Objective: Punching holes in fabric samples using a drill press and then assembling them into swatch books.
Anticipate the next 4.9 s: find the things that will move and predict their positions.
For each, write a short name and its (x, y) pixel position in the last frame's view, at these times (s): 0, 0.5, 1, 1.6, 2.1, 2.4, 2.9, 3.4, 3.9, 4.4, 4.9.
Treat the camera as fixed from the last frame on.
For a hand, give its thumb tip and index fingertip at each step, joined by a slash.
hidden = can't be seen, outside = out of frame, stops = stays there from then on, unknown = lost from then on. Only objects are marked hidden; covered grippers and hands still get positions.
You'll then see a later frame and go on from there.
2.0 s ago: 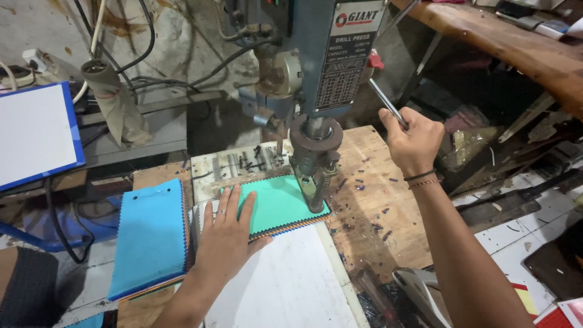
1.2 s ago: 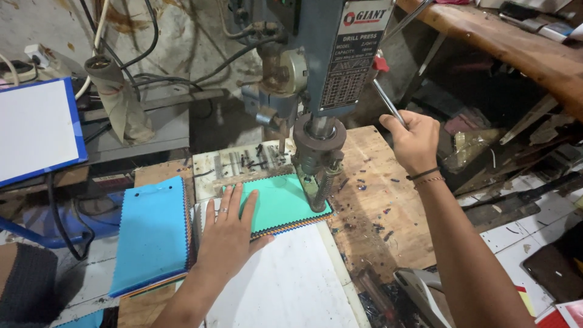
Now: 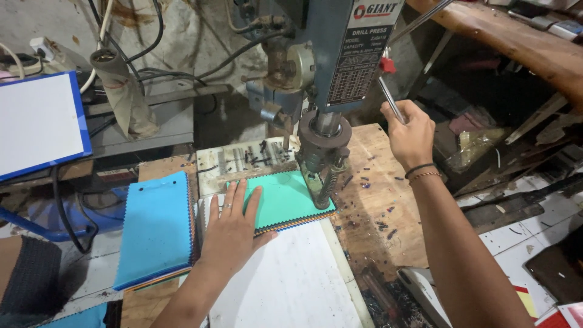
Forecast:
right hand: (385, 103)/(387, 118) (382, 105)/(384, 119) (382, 105)/(382, 119) (380, 108)/(377, 111) (376, 105)/(369, 112) (373, 104)/(366, 115) (376, 102)/(364, 120) (375, 103)/(364, 120) (373, 100)/(363, 119) (370, 97)/(360, 118) (371, 104)/(364, 119)

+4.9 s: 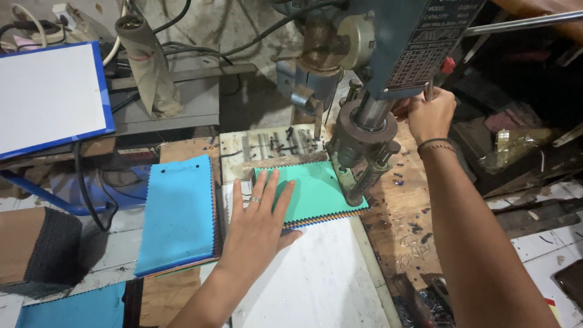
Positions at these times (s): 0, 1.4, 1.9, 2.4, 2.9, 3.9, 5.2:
swatch stack with green and blue faces: (310, 192) (306, 195) (307, 193) (307, 194) (309, 211) outside outside
drill press feed handle with red knobs: (433, 73) (445, 49) stops
wooden-handled awl: (412, 301) (412, 301) (412, 301) (412, 301) (412, 301) (422, 319) outside
left hand: (303, 233)/(290, 182) (281, 195)/(266, 187) (275, 190)/(248, 186) (271, 178)/(244, 178) (276, 204)/(253, 210) (310, 300)/(274, 298) (302, 294)/(301, 295)
right hand: (417, 93)/(407, 109) (473, 41)/(464, 29) (370, 190)/(366, 191) (355, 196)/(360, 185) (357, 203)/(359, 194) (404, 310)/(415, 283) outside/(395, 320)

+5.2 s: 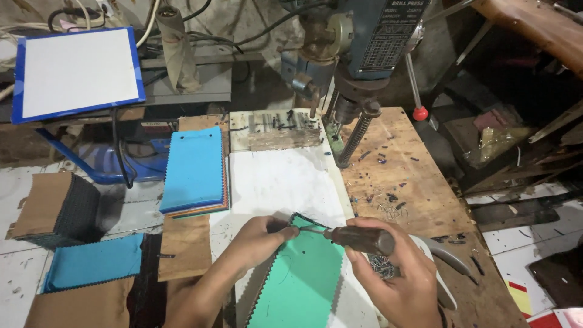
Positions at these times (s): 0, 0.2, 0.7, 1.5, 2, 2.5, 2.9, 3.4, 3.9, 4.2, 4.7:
swatch stack with green and blue faces: (299, 278) (301, 281) (305, 280) (306, 282) (305, 280) (296, 256) (291, 251) (302, 255) (304, 258) (308, 258) (311, 258)
wooden-handled awl: (351, 237) (330, 240) (413, 227) (397, 249) (390, 259) stops
left hand: (296, 228)/(294, 233) (299, 232)/(294, 233) (300, 235)/(290, 223) (300, 232)/(293, 219) (299, 230)/(283, 211) (281, 299)/(256, 279) (316, 291)/(317, 300) (293, 294)/(276, 253) (293, 294)/(282, 253) (335, 262)/(330, 222) (341, 264)/(334, 223)
right hand: (353, 250)/(358, 224) (329, 255)/(330, 231) (399, 242)/(395, 229) (306, 233)/(292, 215) (310, 239)/(295, 216) (338, 223)/(321, 197) (327, 210)/(316, 200) (322, 227)/(331, 200) (355, 300)/(351, 295) (323, 326)/outside (311, 325)/outside

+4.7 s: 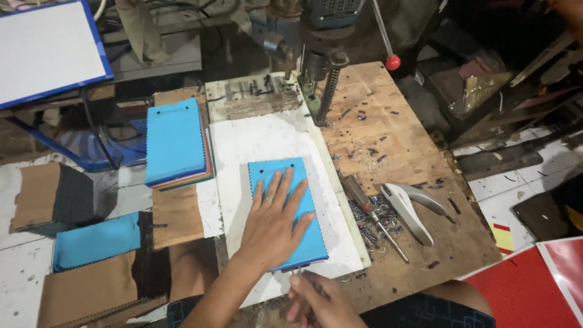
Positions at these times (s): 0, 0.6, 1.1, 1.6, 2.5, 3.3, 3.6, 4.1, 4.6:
swatch stack with green and blue faces: (287, 214) (284, 214) (286, 217) (283, 223) (284, 237) (158, 133) (163, 132) (159, 133) (157, 130)
binder clip: (297, 272) (390, 240) (390, 240) (390, 240) (390, 240) hidden hidden hidden hidden
left hand: (314, 216)/(306, 180) (259, 226)/(245, 211) (271, 222)/(265, 233) (271, 231)/(256, 230) (268, 252)/(257, 234) (144, 147)/(142, 150) (146, 149)/(143, 152) (145, 149)/(134, 146) (141, 129)/(136, 135)
right hand: (291, 273)/(290, 298) (397, 241)/(404, 215) (300, 221)/(319, 240) (304, 241)/(317, 232) (285, 235)/(317, 218) (157, 137)/(186, 125) (153, 138)/(186, 126) (162, 141)/(190, 126) (147, 126)/(173, 123)

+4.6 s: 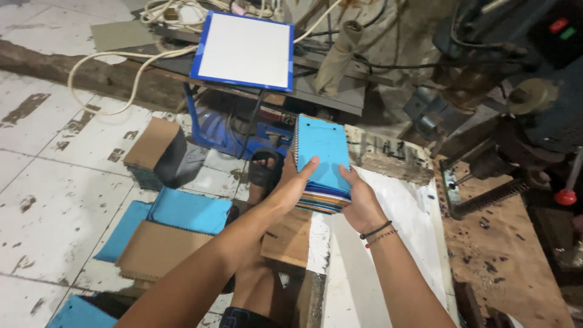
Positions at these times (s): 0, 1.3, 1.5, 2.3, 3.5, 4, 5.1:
swatch stack with tan top: (164, 252) (188, 254) (184, 256) (172, 252) outside outside (392, 284)
left hand: (322, 154)/(292, 149) (155, 278)/(141, 267) (157, 279)/(142, 268) (163, 299)/(192, 294) outside outside outside
right hand: (336, 156)/(338, 157) (211, 269)/(224, 264) (203, 263)/(215, 260) (175, 247)/(190, 259) outside outside outside

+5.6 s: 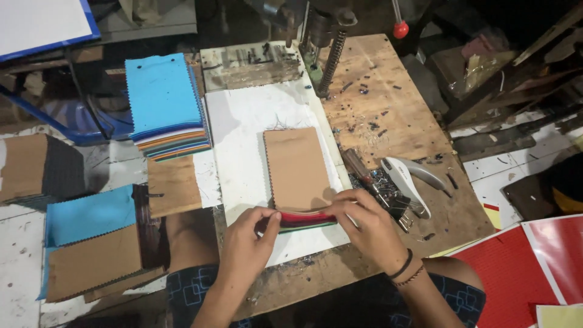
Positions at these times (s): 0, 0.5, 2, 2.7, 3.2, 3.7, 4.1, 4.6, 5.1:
right hand: (334, 215)/(327, 210) (328, 218)/(327, 204) (333, 207)/(330, 204) (334, 217)/(330, 212) (331, 203)/(327, 200) (332, 210)/(325, 206) (333, 216)/(325, 212) stops

